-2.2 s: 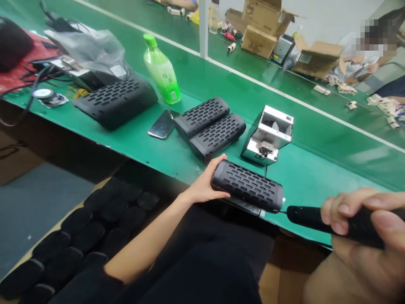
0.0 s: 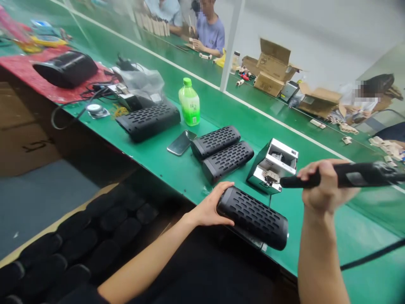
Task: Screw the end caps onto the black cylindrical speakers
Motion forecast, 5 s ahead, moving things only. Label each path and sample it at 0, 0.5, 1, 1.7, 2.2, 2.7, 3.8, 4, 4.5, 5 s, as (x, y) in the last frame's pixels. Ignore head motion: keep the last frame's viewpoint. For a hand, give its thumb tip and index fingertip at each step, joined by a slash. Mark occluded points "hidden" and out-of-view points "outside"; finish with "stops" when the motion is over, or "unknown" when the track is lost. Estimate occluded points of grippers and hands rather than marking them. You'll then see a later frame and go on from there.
black electric screwdriver: (342, 177) (306, 161) (302, 182) (291, 231) (277, 228) (315, 171) (246, 210) (233, 205) (237, 205) (226, 204)
right hand: (320, 161)/(324, 170) (294, 143)/(299, 154) unknown

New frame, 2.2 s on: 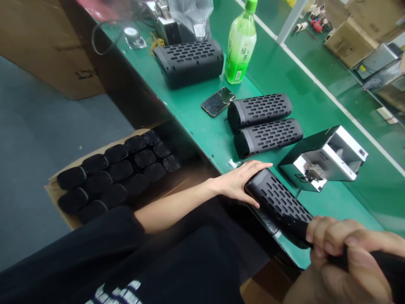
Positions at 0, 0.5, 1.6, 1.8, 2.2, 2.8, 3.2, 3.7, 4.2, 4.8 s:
black electric screwdriver: (364, 260) outside (329, 223) (318, 212) (309, 209) (298, 203) (297, 201) (301, 206) (368, 190) outside
left hand: (260, 212)/(272, 166) (260, 214)/(270, 167) (262, 213)/(274, 163) (262, 214)/(274, 163) (262, 213)/(275, 163) (262, 213)/(275, 162) (261, 211)/(275, 164) (262, 211)/(275, 166) (256, 215)/(268, 166) (253, 220)/(268, 173)
right hand: (344, 238)/(343, 255) outside (370, 230)/(351, 224) (323, 198)/(324, 200) (331, 210)/(331, 205) (300, 193)/(305, 195) (288, 190)/(295, 208) (289, 193)/(293, 206) unknown

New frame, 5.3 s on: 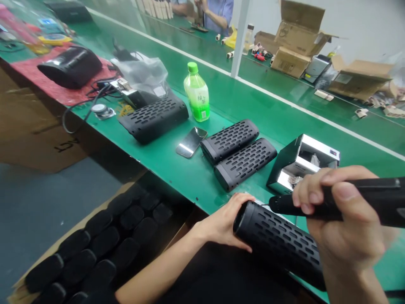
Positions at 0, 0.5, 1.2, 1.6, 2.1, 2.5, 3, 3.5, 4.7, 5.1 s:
black electric screwdriver: (345, 201) (330, 201) (328, 198) (369, 200) (371, 175) (377, 221) (372, 228) (367, 228) (375, 190) (375, 182)
right hand: (329, 177)/(325, 188) (284, 183)/(287, 199) (278, 186)/(283, 199) (365, 185)/(375, 183) (345, 158)/(349, 167) (367, 197)/(371, 205) (368, 223)/(358, 209) (347, 214)/(345, 223) (378, 174)/(391, 186) (347, 163)/(357, 173)

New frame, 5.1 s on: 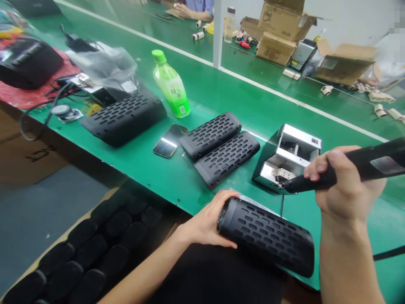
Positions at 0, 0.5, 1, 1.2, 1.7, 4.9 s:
black electric screwdriver: (348, 169) (385, 246) (382, 257) (379, 261) (364, 271) (325, 224)
left hand: (239, 255)/(238, 196) (236, 252)/(236, 197) (235, 251)/(235, 196) (234, 253)/(234, 196) (236, 251)/(236, 196) outside/(294, 302)
right hand: (321, 151)/(332, 161) (404, 220)/(395, 205) outside/(389, 234) (393, 238)/(387, 238) (376, 275)/(386, 253) unknown

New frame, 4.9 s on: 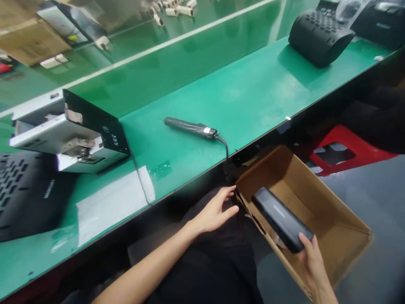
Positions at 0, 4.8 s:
black electric screwdriver: (191, 128) (146, 67)
left hand: (236, 205)/(235, 188) (75, 222)/(41, 197)

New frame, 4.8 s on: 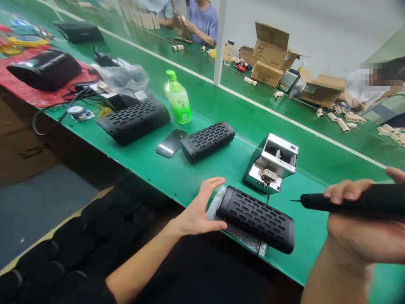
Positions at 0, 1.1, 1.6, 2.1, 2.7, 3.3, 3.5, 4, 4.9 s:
black cylindrical speaker: (256, 220) (251, 214) (252, 215) (250, 215) (249, 213) (247, 211) (247, 211) (248, 212) (253, 214)
black electric screwdriver: (361, 202) (298, 170) (296, 162) (281, 163) (257, 166) (256, 166) (256, 168) (252, 164) (296, 165)
left hand: (229, 229)/(226, 181) (233, 232)/(236, 186) stops
right hand: outside/(366, 177) (296, 161)/(308, 157) (287, 153)/(296, 153) unknown

